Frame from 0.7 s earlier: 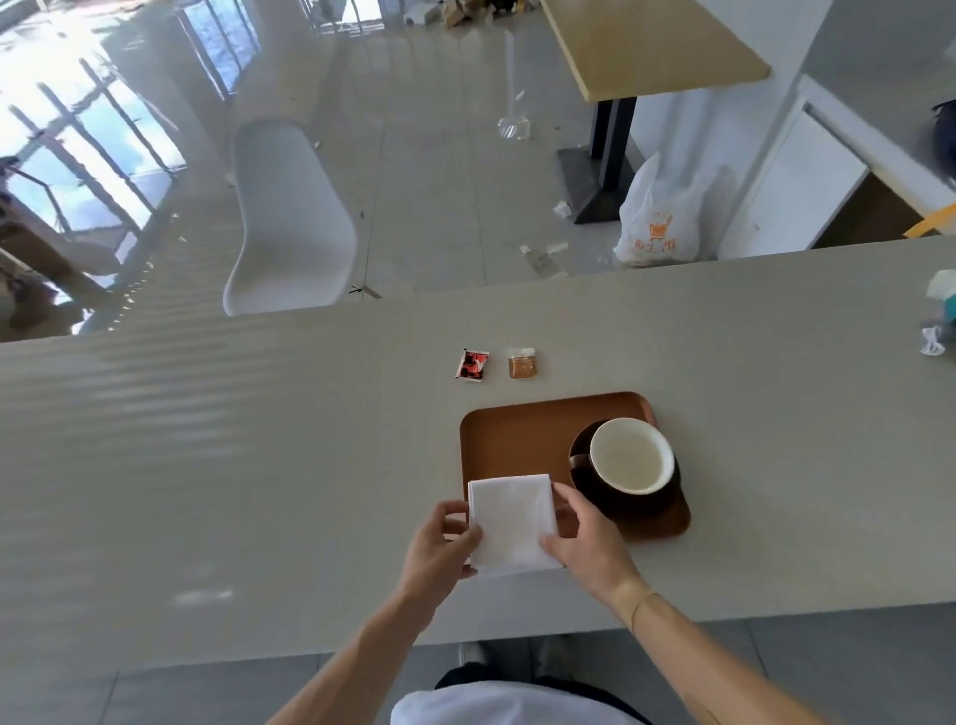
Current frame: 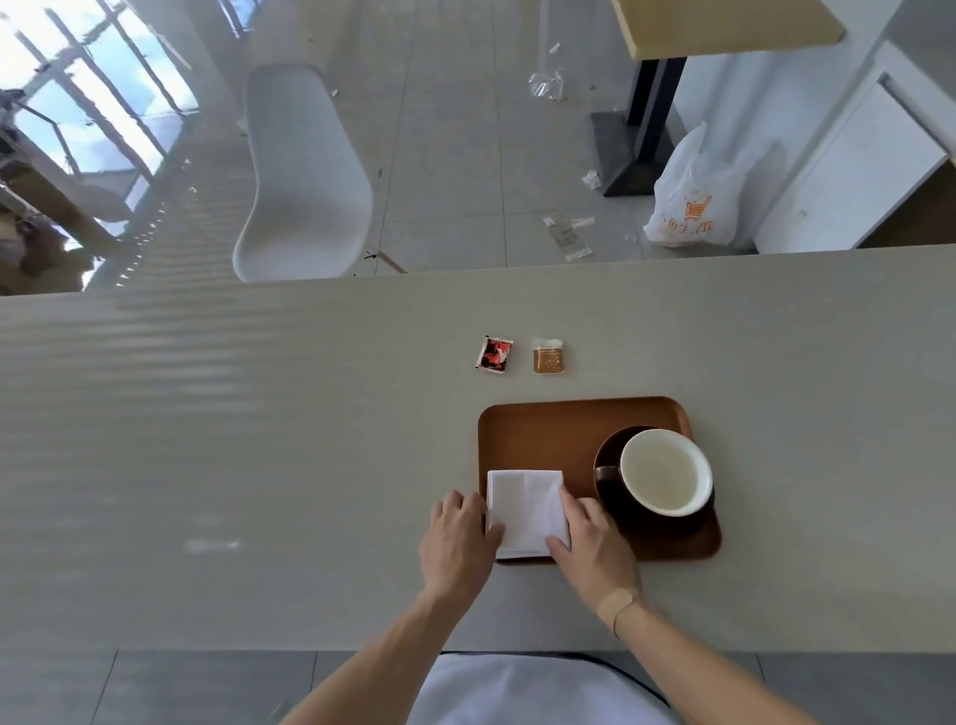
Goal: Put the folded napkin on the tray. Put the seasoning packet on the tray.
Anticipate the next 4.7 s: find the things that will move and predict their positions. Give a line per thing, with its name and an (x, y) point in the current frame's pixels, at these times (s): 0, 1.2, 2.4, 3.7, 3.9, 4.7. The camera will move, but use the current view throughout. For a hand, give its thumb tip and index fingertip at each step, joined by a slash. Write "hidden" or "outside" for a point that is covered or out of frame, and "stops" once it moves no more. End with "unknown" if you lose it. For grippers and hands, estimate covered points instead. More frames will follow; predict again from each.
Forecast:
red and black seasoning packet: (494, 354) (494, 354) (494, 354) (494, 353) (490, 355) (493, 431)
clear packet of brown seasoning: (548, 356) (548, 356) (548, 356) (546, 359) (546, 360) (556, 415)
left hand: (496, 519)/(483, 509) (503, 556)/(501, 538) (482, 456)/(477, 443) (490, 353)/(486, 337) (483, 355)/(479, 347) (482, 425)/(487, 419)
right hand: (549, 533)/(563, 486) (564, 584)/(553, 554) (545, 437)/(543, 433) (548, 366)/(551, 338) (552, 367)/(556, 349) (565, 406)/(560, 407)

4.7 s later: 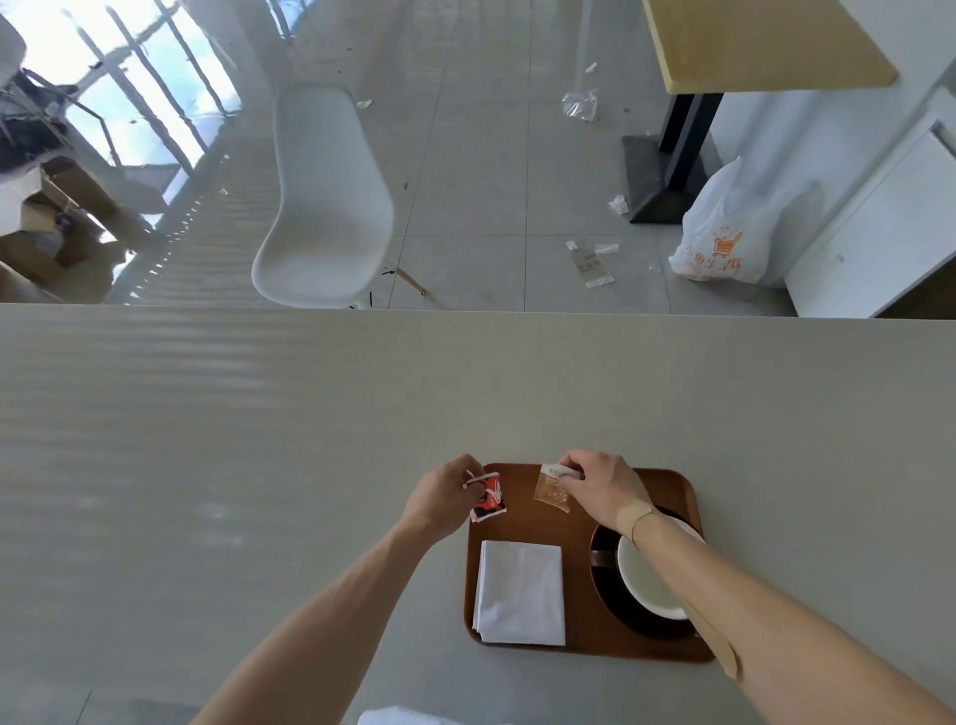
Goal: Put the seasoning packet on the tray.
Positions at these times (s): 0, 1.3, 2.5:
red and black seasoning packet: (487, 496) (506, 495) (502, 491)
clear packet of brown seasoning: (554, 487) (541, 498) (533, 495)
left hand: (477, 487)/(481, 481) (502, 486)/(504, 470) (502, 514)/(504, 471)
right hand: (564, 477)/(559, 476) (544, 487)/(538, 466) (532, 514)/(531, 468)

